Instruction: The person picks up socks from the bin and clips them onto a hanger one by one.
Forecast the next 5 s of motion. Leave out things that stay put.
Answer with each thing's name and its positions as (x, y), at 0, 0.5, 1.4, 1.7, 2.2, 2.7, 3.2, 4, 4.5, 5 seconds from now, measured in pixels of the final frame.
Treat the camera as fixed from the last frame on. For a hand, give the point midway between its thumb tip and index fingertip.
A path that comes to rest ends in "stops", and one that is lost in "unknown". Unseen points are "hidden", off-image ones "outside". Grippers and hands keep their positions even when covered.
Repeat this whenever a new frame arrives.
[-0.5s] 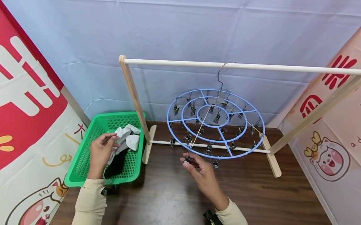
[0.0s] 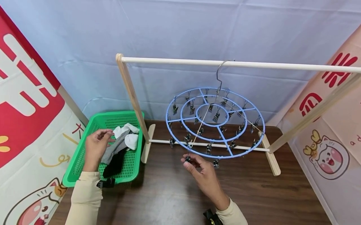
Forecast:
gray sock: (115, 148) (115, 148) (115, 148) (117, 148) (118, 146) (117, 145) (117, 146) (124, 142) (129, 138) (135, 135)
left hand: (117, 131) (113, 131) (117, 140) (119, 147) (118, 155) (116, 151) (119, 147) (128, 139) (132, 135) (133, 133)
right hand: (189, 159) (189, 160) (191, 161) (191, 161) (191, 161) (190, 162) (192, 161) (194, 163) stops

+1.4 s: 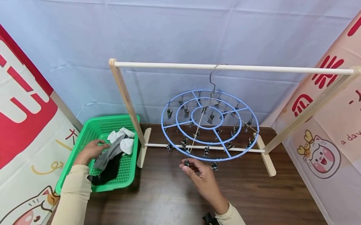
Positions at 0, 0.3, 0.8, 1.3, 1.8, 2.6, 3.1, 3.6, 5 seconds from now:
gray sock: (109, 154) (111, 153) (112, 151) (111, 150) (111, 151) (118, 147) (123, 143) (129, 140) (140, 165)
left hand: (113, 144) (114, 152) (114, 160) (111, 156) (114, 151) (123, 143) (127, 140) (128, 137) (150, 153)
right hand: (187, 164) (187, 164) (187, 165) (187, 165) (188, 164) (190, 166) (192, 163) (192, 165) (194, 169)

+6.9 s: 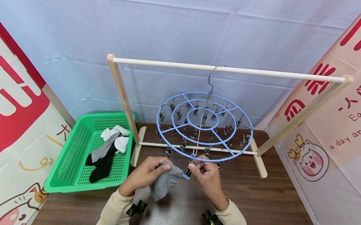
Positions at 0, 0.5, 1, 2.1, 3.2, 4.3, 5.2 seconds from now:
gray sock: (166, 180) (166, 185) (168, 186) (171, 188) (182, 182) (189, 184) (199, 184)
left hand: (176, 168) (179, 171) (183, 172) (187, 175) (153, 151) (112, 131) unknown
right hand: (196, 166) (195, 164) (195, 165) (193, 170) (197, 167) (202, 168) (213, 167)

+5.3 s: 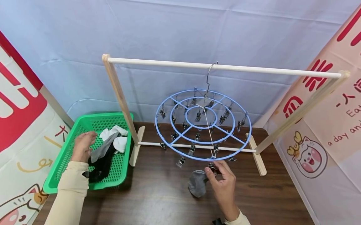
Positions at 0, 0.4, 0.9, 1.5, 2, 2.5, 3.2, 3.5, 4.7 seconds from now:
gray sock: (197, 183) (197, 184) (197, 183) (198, 183) (198, 183) (197, 183) (203, 181) (205, 181) (213, 179)
gray sock: (103, 148) (103, 148) (104, 148) (106, 148) (107, 147) (107, 146) (107, 146) (108, 145) (109, 139)
left hand: (101, 132) (98, 136) (100, 140) (100, 141) (102, 141) (103, 142) (108, 144) (107, 145) (100, 143)
right hand: (212, 165) (212, 166) (212, 166) (213, 165) (212, 165) (212, 165) (219, 164) (222, 164) (230, 162)

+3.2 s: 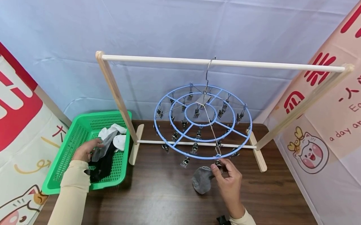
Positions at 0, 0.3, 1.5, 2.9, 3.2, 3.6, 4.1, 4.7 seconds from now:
gray sock: (202, 179) (204, 179) (212, 177) (218, 173) (218, 172) (219, 172) (220, 171) (218, 168)
gray sock: (103, 147) (104, 146) (106, 140) (102, 135) (102, 140) (100, 142) (102, 142) (105, 140)
left hand: (106, 143) (105, 144) (99, 143) (103, 128) (101, 127) (99, 132) (97, 134) (100, 134)
right hand: (219, 162) (222, 162) (230, 160) (234, 161) (235, 161) (239, 160) stops

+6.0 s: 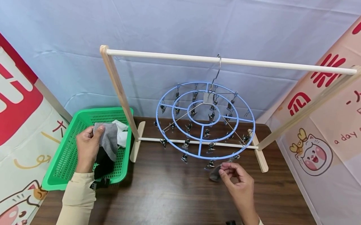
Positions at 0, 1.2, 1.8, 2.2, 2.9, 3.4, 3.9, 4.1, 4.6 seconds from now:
gray sock: (109, 139) (112, 141) (118, 146) (122, 151) (133, 160) (145, 166) (151, 171) (154, 174) (160, 176)
left hand: (106, 131) (110, 132) (116, 139) (123, 143) (135, 153) (146, 161) (155, 168) (156, 170) (164, 172)
right hand: (225, 167) (216, 167) (215, 168) (215, 169) (214, 168) (215, 169) (215, 170) stops

